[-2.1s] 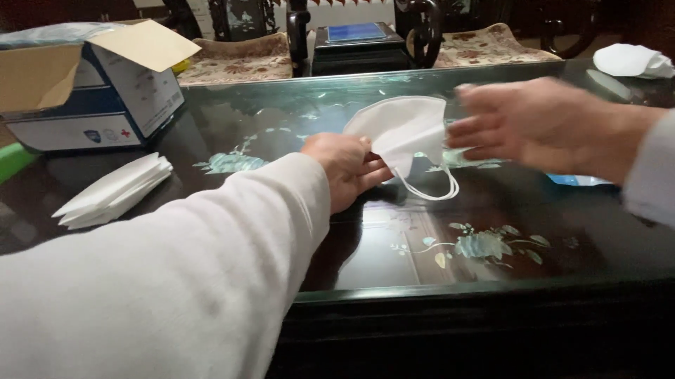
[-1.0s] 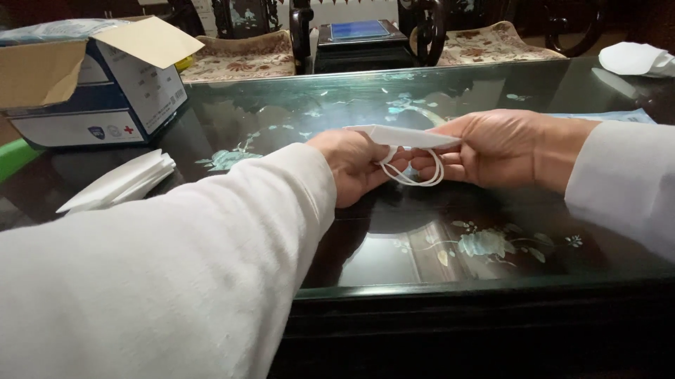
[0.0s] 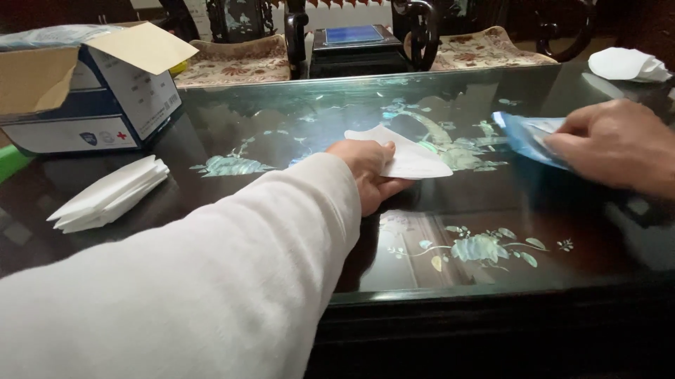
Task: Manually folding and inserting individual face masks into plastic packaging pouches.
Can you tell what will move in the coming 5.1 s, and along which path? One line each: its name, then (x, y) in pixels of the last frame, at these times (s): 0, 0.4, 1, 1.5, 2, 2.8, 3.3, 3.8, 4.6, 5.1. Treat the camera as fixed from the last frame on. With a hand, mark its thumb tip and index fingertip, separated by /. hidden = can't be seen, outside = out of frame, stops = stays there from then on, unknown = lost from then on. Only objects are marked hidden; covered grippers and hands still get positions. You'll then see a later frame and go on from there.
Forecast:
blue and white plastic mask pouch: (536, 137) (454, 135) (439, 169) (445, 167) (442, 170) (436, 170) (561, 148) (564, 149) (563, 148) (575, 133)
white face mask: (408, 156) (428, 163) (398, 167) hidden hidden hidden hidden hidden hidden hidden
white face mask: hidden hidden hidden hidden hidden hidden hidden (124, 184) (368, 112) (401, 129)
left hand: (393, 146)/(385, 147) (416, 154)/(416, 157) (377, 132)/(403, 148) (431, 159)/(406, 175) (406, 191)/(400, 192) (372, 167)/(373, 174) (377, 170)/(378, 156) (119, 185)/(104, 214) (342, 120)/(327, 135) (375, 144)/(374, 151)
right hand: (545, 138)/(554, 153) (469, 135)/(468, 155) (447, 135)/(447, 139) (447, 147)/(450, 130) (448, 150)/(444, 134) (435, 161)/(432, 148) (566, 143)/(577, 131) (572, 139)/(578, 132) (566, 142)/(578, 133) (560, 89)/(591, 78)

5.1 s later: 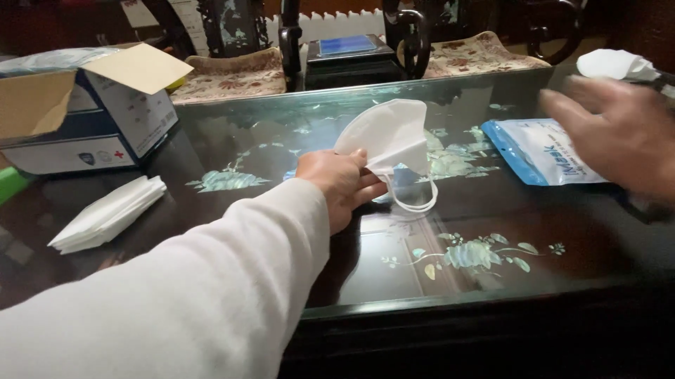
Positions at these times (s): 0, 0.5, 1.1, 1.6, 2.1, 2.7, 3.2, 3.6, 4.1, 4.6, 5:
blue and white plastic mask pouch: (540, 151) (540, 151) (540, 151) (540, 151) (540, 151) (446, 149) (402, 194) (430, 183) (442, 183) (431, 184) (458, 170)
white face mask: (390, 137) (394, 136) (396, 125) (399, 169) (400, 168) (426, 156) (399, 180) hidden hidden hidden hidden
left hand: (365, 153)/(365, 159) (391, 164)/(393, 165) (385, 176)/(401, 159) (365, 125)/(381, 141) (381, 162)/(387, 162) (405, 145)/(412, 141) (384, 171)/(401, 155) (426, 147)/(433, 150) (420, 177)/(407, 173) (364, 160)/(362, 170) (334, 170)/(335, 162)
right hand: (543, 93)/(573, 81) (403, 158)/(399, 164) (419, 149)/(405, 157) (409, 157)/(409, 151) (507, 144)/(539, 140) (466, 141)/(466, 156) (405, 154)/(416, 175) (435, 145)/(416, 153) (445, 146)/(435, 143) (432, 165)/(432, 153) (469, 158)/(468, 150)

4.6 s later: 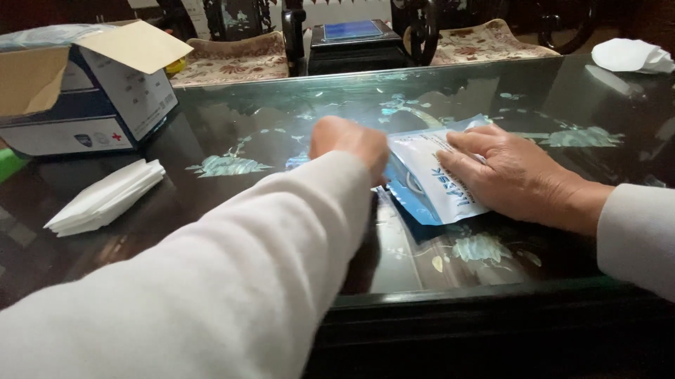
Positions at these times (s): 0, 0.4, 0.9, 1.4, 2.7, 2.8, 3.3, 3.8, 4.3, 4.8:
blue and white plastic mask pouch: (443, 174) (472, 160) (566, 144) (568, 147) (566, 146) (567, 147) (568, 144) (586, 117) stops
white face mask: hidden hidden hidden (121, 189) (95, 154) (118, 112) (413, 131) (412, 126) (400, 122) (417, 128)
left hand: (369, 149)/(367, 159) (339, 158)/(339, 150) (341, 160)/(345, 155) (104, 166)/(66, 182) (61, 157)/(51, 163) (80, 131)/(95, 129) (380, 139)/(375, 139) (376, 134)/(380, 133) (394, 148)/(402, 153) (388, 158)/(400, 142)
right hand: (441, 155)/(441, 143) (480, 149)/(478, 141) (586, 129)/(591, 121) (584, 128)/(592, 121) (582, 130)/(591, 123) (582, 131)/(591, 122) (578, 134)/(594, 124) (461, 83)/(441, 105) (409, 149)/(403, 157) (437, 111)/(410, 141)

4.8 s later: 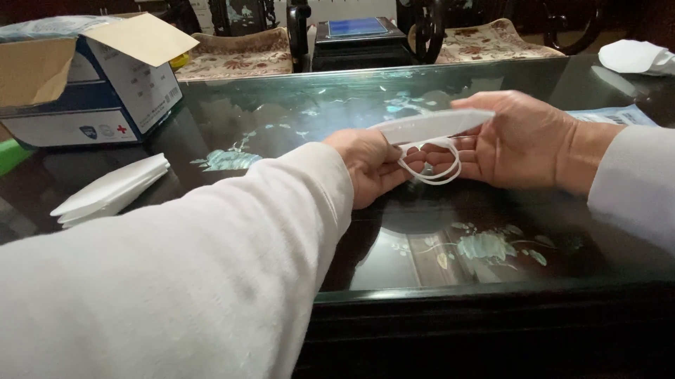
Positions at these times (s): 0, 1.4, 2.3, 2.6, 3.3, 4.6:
blue and white plastic mask pouch: (610, 117) (472, 136) (457, 171) (459, 173) (446, 171) (570, 143)
white face mask: (427, 126) (438, 157) hidden hidden hidden hidden
left hand: (397, 156)/(409, 140) (422, 152)/(426, 146) (433, 131)/(445, 136) (443, 167)/(431, 160) (377, 149)/(369, 153) (129, 187)/(89, 192)
right hand: (450, 108)/(420, 139) (488, 123)/(486, 138) (454, 136)/(456, 167) (460, 138)/(453, 122) (449, 152)/(446, 137) (585, 130)/(590, 119)

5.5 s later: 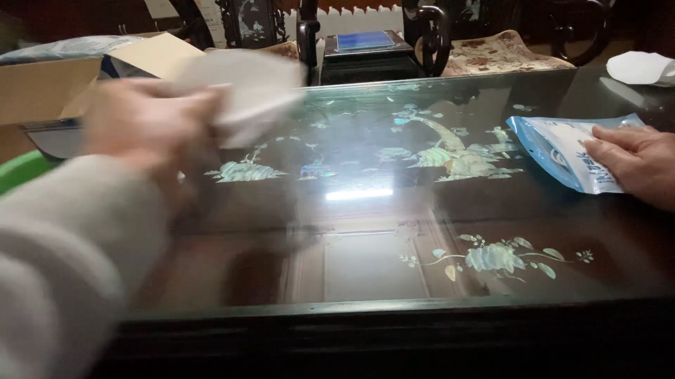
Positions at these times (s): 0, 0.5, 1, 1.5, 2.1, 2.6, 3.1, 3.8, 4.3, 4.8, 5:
blue and white plastic mask pouch: (574, 153) (571, 151) (587, 133) (587, 133) (587, 133) (587, 133) (587, 133) (451, 141) (449, 182) (464, 179) (467, 182)
white face mask: (245, 93) (394, 140) (401, 136) (398, 134) (403, 125) (402, 149) (407, 162) (433, 159) (408, 180) hidden hidden
left hand: (217, 98)/(201, 99) (338, 156)/(360, 143) (364, 152)/(367, 152) (397, 153)/(393, 161) (386, 166)/(399, 157) (350, 119)/(390, 144) (378, 157)/(391, 153) (415, 156)/(420, 155) (402, 162)/(423, 151) (450, 167)/(435, 162) (447, 165)/(427, 168)
right hand: (583, 142)/(593, 128) (583, 143)/(595, 130) (480, 85)/(476, 99) (407, 148)/(414, 157) (426, 148)/(414, 157) (420, 150)/(423, 146) (517, 136)/(558, 116) (470, 136)/(471, 149) (449, 135)/(454, 145) (469, 147)/(466, 132) (471, 147)/(469, 131)

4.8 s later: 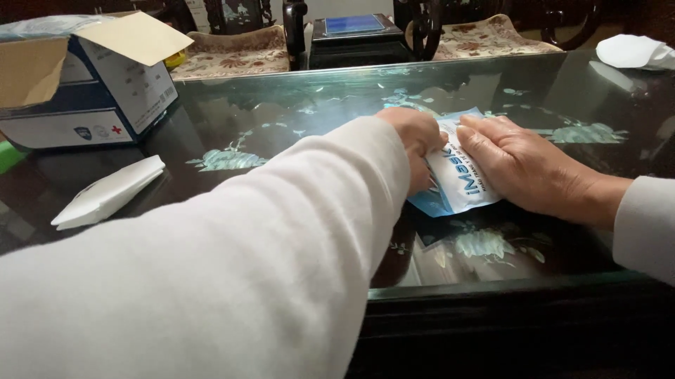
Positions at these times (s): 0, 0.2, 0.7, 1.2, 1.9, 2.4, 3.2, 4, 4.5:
blue and white plastic mask pouch: (456, 166) (459, 169) (451, 172) (495, 150) (551, 141) stops
white face mask: hidden hidden hidden hidden (132, 182) (122, 184) (120, 185) (310, 90) (395, 134)
left hand: (441, 154)/(427, 149) (438, 152)/(418, 156) (397, 151)/(399, 171) (352, 159)/(352, 151) (128, 164)/(105, 167) (113, 203)/(90, 218) (117, 199)/(73, 208) (277, 94)/(266, 119) (333, 160)/(361, 143)
right hand: (461, 133)/(457, 118) (463, 133)/(461, 117) (450, 149)/(444, 134) (508, 139)/(508, 124) (572, 124)/(574, 115) (573, 126)/(576, 116) (570, 125)/(574, 117) (566, 128)/(572, 118) (561, 125)/(581, 104)

